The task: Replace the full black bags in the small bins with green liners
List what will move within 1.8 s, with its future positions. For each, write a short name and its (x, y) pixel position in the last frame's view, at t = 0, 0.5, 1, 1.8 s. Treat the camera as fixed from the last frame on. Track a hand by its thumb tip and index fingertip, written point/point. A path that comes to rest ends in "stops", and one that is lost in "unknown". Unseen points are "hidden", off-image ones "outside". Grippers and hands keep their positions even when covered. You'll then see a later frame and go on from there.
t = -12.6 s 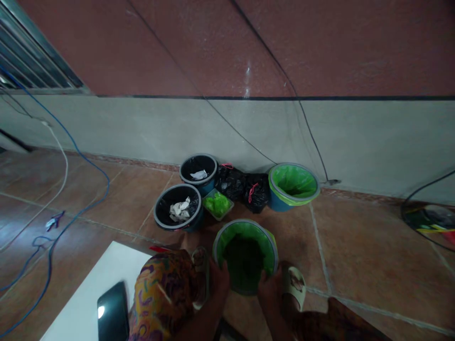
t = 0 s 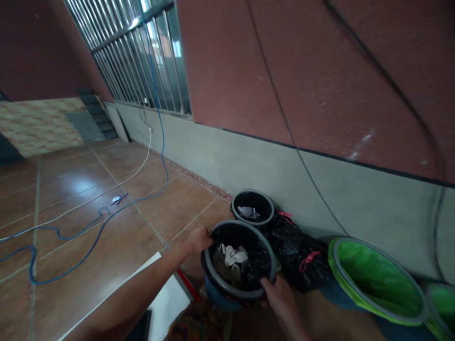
small blue bin: (236, 272) outside outside outside
gray bin rim ring: (240, 259) outside outside outside
black trash bag with red drawstring: (240, 262) outside outside outside
left hand: (209, 243)/(208, 246) (262, 335)/(267, 333) outside/(265, 327) outside/(265, 333)

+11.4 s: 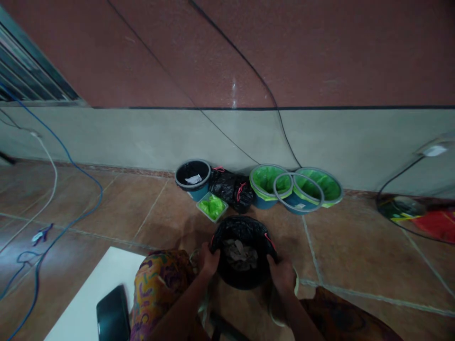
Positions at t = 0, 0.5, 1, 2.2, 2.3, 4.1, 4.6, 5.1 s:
black trash bag with red drawstring: (242, 250) (242, 251) (242, 255) (232, 252) (237, 251) (241, 248) stops
right hand: (271, 255)/(276, 255) (276, 243)/(274, 244) (284, 240)/(282, 243) (231, 250)/(232, 234) (223, 260)/(229, 239) (272, 248)/(271, 244) (275, 250)/(273, 248) unknown

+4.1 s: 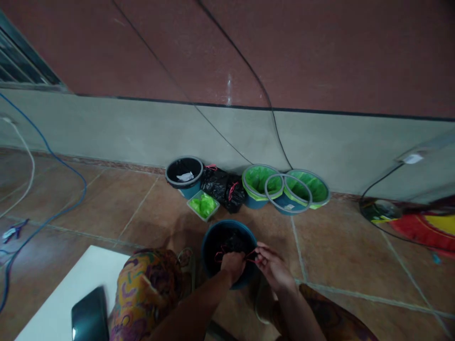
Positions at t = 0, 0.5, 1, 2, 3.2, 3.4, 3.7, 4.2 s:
black trash bag with red drawstring: (230, 247) (229, 248) (230, 247) (231, 258) stops
left hand: (243, 261)/(243, 260) (242, 262)/(242, 244) (236, 254)/(237, 257) (210, 268)/(205, 272) (241, 242)/(245, 243) (242, 239)/(240, 247) (243, 236)/(237, 246) (237, 235)/(240, 237)

